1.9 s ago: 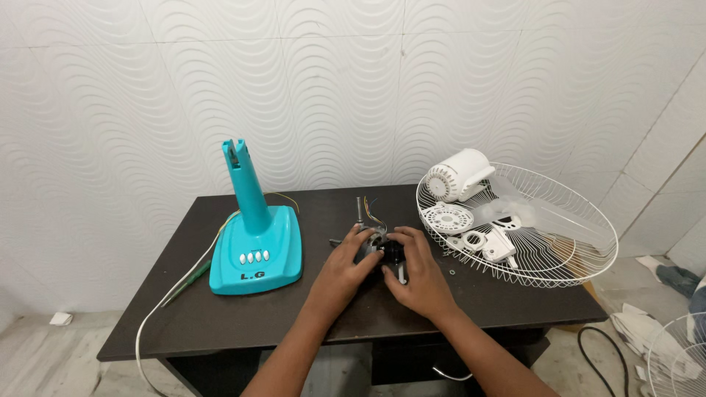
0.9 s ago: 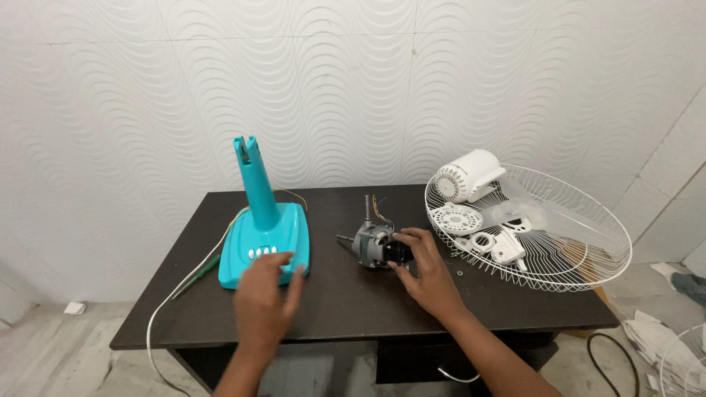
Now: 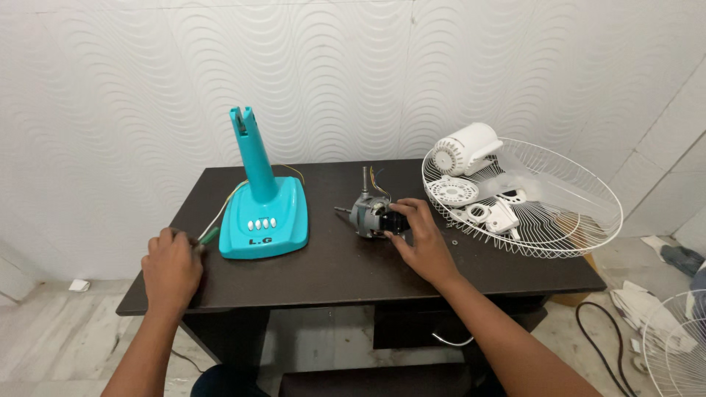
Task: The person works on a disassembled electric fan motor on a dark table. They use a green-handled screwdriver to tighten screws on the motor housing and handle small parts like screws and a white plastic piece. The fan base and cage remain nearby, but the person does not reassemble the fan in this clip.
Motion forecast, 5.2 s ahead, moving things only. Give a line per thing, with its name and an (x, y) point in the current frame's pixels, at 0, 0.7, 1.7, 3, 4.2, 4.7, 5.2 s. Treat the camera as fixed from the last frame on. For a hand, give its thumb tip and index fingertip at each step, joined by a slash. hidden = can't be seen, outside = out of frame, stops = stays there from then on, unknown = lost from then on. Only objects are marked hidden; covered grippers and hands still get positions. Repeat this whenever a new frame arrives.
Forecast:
green-handled screwdriver: (206, 238) (370, 225) (372, 216) (361, 208) (368, 224) stops
left hand: (200, 247)/(189, 244) (377, 250)/(370, 210) (369, 243)/(362, 206) (381, 237)/(368, 208) (370, 234)/(367, 213) stops
right hand: (389, 234)/(393, 205) (390, 236)/(393, 207) (388, 238)/(392, 209) (385, 237)/(389, 208) (389, 233)/(380, 206) (384, 224)/(379, 212) (378, 220)/(381, 212)

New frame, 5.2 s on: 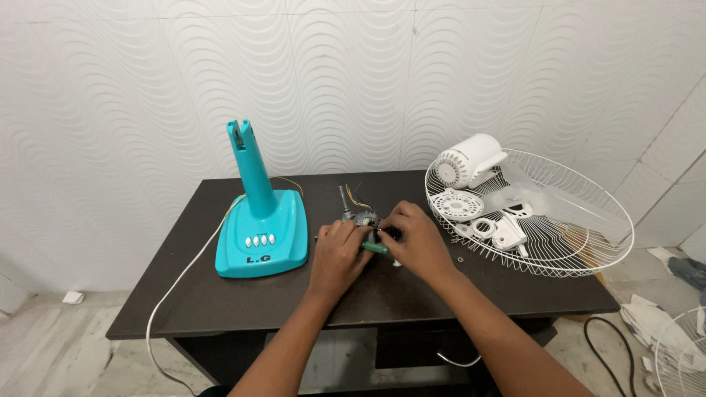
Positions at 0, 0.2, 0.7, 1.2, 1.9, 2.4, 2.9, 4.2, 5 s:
grey metal fan motor: (362, 224) (361, 223) (360, 222) (360, 224) (369, 231) (378, 222) (374, 230) (371, 242) (372, 240)
black gearbox with white knob: (387, 234) (385, 233) (388, 232) (387, 235) (398, 236) (387, 200) (387, 205) (384, 243) (384, 242)
green-handled screwdriver: (373, 247) (372, 247) (370, 246) (370, 249) (368, 247) (345, 206) (354, 212) (360, 226) (357, 224)
left hand: (371, 248)/(370, 227) (371, 250)/(368, 228) (372, 248)/(368, 228) (371, 249)/(367, 229) (372, 249)/(368, 228) (372, 211)/(368, 205) (392, 256)/(364, 207) (393, 262)/(368, 222) (396, 260)/(365, 222)
right hand: (380, 235)/(383, 227) (387, 235)/(391, 227) (440, 248)/(439, 240) (442, 258)/(435, 257) (394, 256)/(391, 220) (383, 212)/(371, 184) (383, 218)/(371, 188) (390, 262)/(378, 232) (402, 240)/(405, 194)

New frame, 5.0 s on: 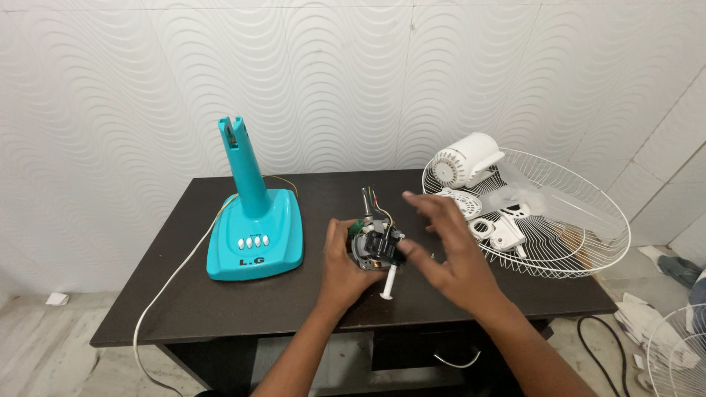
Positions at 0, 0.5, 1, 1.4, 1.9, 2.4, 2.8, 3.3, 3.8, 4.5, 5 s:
grey metal fan motor: (371, 245) (367, 243) (365, 241) (365, 242) (365, 242) (366, 243) (366, 241) (369, 246) (371, 248) (385, 257) (385, 252)
black gearbox with white knob: (384, 247) (384, 247) (383, 245) (382, 246) (382, 247) (384, 246) (384, 245) (387, 251) (385, 254) (400, 263) (401, 263)
green-handled screwdriver: (355, 228) (352, 226) (349, 225) (349, 226) (349, 226) (351, 226) (351, 224) (353, 229) (360, 230) (378, 237) (372, 235)
small metal screw: hidden (430, 257) (419, 255) (419, 245) (423, 240) (422, 242) (431, 231) hidden hidden hidden hidden
left hand: (395, 266)/(364, 226) (398, 265)/(362, 224) (395, 264)/(358, 222) (396, 264)/(358, 224) (395, 264)/(356, 223) (396, 263)/(358, 224) (393, 262)/(356, 223) (391, 262)/(359, 226) (395, 268)/(365, 229) (385, 274)/(382, 231) (376, 266)/(379, 231)
right hand: (404, 246)/(407, 199) (437, 263)/(434, 250) (427, 261)/(421, 251) (422, 246)/(423, 235) (430, 243)/(424, 237) (426, 243)/(419, 239) (438, 238)/(429, 230) (388, 273)/(398, 238) (395, 273)/(394, 245) (409, 283)/(413, 258) (411, 283)/(413, 256)

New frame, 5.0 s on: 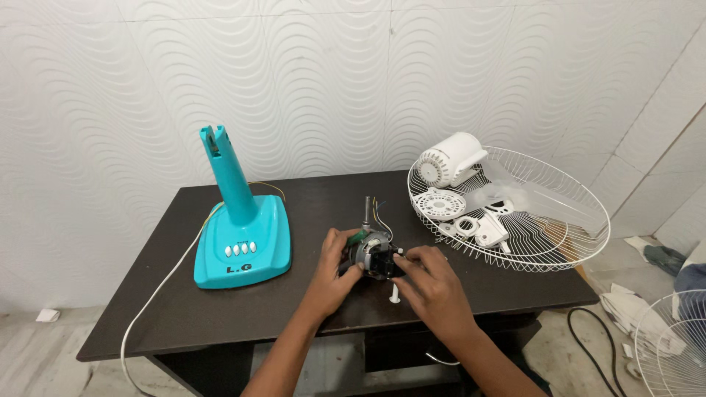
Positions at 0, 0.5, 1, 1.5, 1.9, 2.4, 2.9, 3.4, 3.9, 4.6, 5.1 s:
black gearbox with white knob: (385, 264) (387, 266) (385, 264) (397, 256) (399, 256) (400, 256) (398, 254) (401, 253) (402, 256) (403, 260) (410, 256)
green-handled screwdriver: (356, 237) (354, 237) (355, 237) (363, 231) (365, 231) (366, 231) (365, 230) (366, 231) (365, 232) (369, 241) (369, 247)
left hand: (361, 268)/(363, 233) (374, 267)/(361, 236) (376, 268)/(361, 237) (386, 258)/(363, 231) (388, 260)/(364, 232) (389, 260)/(365, 234) (388, 261)/(364, 235) (388, 259)/(363, 234) (392, 260)/(364, 234) (380, 278)/(370, 235) (381, 270)/(366, 237)
right hand: (395, 283)/(396, 256) (393, 284)/(394, 258) (394, 270)/(389, 251) (397, 254)/(393, 243) (394, 256)/(389, 246) (393, 252)/(391, 244) (401, 253)/(399, 245) (395, 257)/(394, 249) (393, 258)/(390, 249) (399, 263)/(392, 252) (401, 257)/(398, 246)

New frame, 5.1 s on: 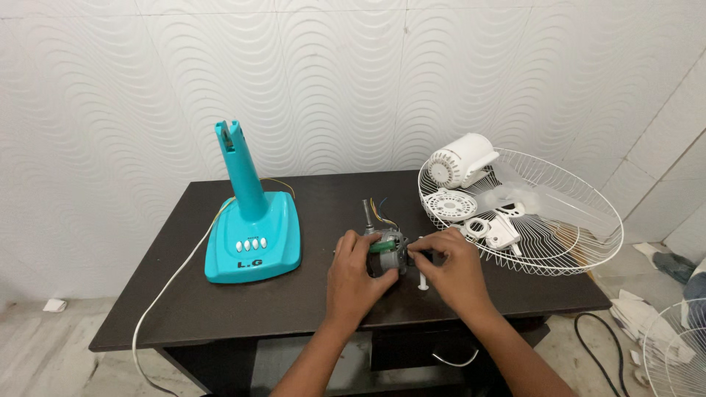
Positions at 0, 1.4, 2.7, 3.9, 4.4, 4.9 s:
grey metal fan motor: (385, 254) (382, 252) (382, 254) (372, 250) (344, 245) (350, 247)
black gearbox with white knob: (422, 257) (413, 257) (412, 258) (403, 250) (392, 248) (381, 245)
green-handled screwdriver: (381, 247) (380, 248) (380, 250) (360, 249) (321, 250) (327, 249)
left hand: (392, 270)/(377, 236) (390, 269)/(374, 236) (389, 270)/(373, 238) (383, 265)/(364, 233) (361, 253)/(339, 231) (366, 256)/(344, 230)
right hand: (413, 257)/(410, 246) (405, 258)/(402, 248) (404, 261)/(402, 248) (397, 255)/(395, 244) (349, 246)/(347, 233) (370, 257)/(352, 231)

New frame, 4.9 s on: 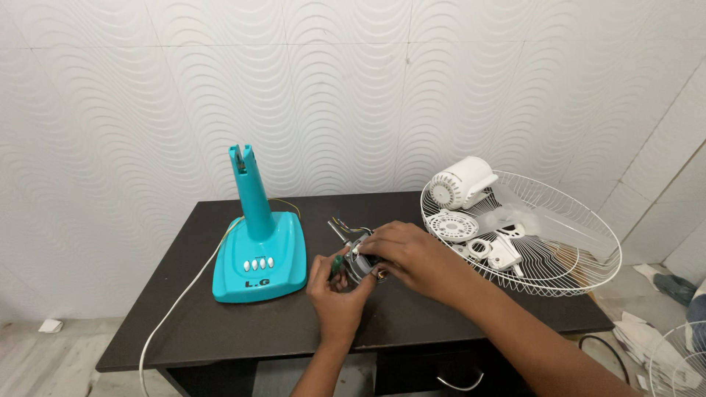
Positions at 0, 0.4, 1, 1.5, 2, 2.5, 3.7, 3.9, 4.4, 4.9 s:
black gearbox with white knob: (389, 261) (380, 258) (406, 247) (401, 257) (401, 257) (384, 265) (388, 262) (389, 261) stops
green-handled screwdriver: (336, 265) (340, 266) (351, 266) (353, 265) (353, 265) (344, 265) (347, 264) (348, 264) (367, 240) (411, 255)
right hand: (379, 273)/(361, 247) (381, 274)/(362, 243) (402, 262)/(380, 218) (400, 277)/(375, 241) (399, 276)/(375, 242) (393, 270)/(372, 253) (386, 288)/(367, 243) (368, 280)/(354, 250) (390, 240)/(383, 226) (438, 266)/(430, 244)

